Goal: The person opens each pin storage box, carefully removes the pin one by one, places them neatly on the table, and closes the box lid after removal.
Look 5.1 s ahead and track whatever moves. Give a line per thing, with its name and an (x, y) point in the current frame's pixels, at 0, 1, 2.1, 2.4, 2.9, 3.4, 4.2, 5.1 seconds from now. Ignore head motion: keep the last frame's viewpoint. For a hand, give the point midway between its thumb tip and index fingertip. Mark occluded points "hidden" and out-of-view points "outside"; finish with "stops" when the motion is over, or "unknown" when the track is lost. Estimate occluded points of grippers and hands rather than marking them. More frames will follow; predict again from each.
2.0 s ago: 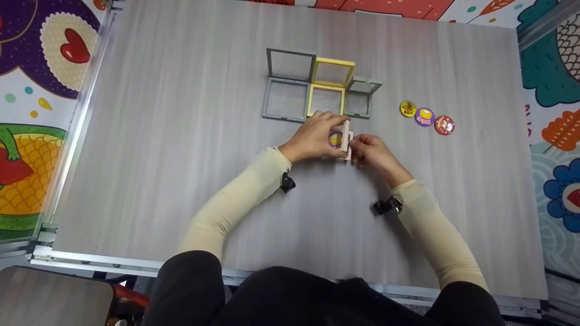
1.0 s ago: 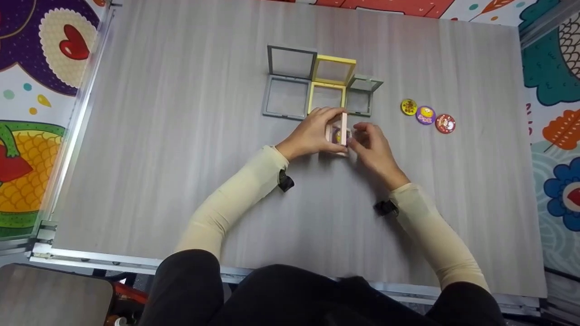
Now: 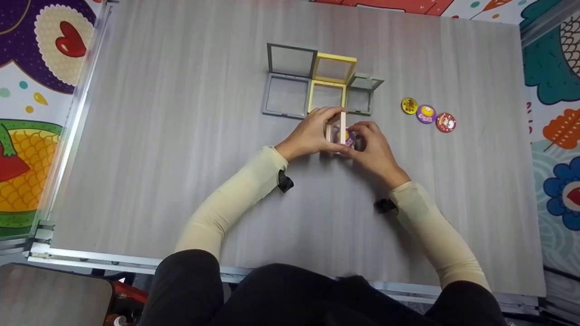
pale pink hinged pin box: (338, 132) (339, 134) (342, 137) (345, 137) (347, 136) (347, 134) (349, 138) (360, 133)
purple pin with yellow face: (346, 139) hidden (465, 127) stops
left hand: (347, 134) (343, 132) (346, 136) (349, 136) (350, 135) (347, 134) (343, 122) (347, 126)

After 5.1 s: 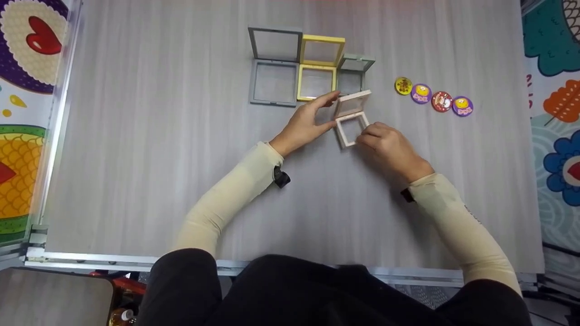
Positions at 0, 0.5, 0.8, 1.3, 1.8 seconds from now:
pale pink hinged pin box: (352, 119) (394, 72) (384, 75) stops
left hand: (338, 112) (333, 122) (329, 121) (328, 123) (323, 120)
right hand: (359, 144) (390, 101) (383, 100) (378, 101) (376, 100)

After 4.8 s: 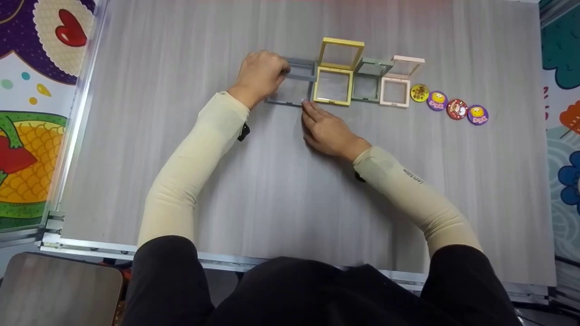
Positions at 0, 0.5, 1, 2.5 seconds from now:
left hand: (287, 77) (285, 93) (285, 102) (284, 106)

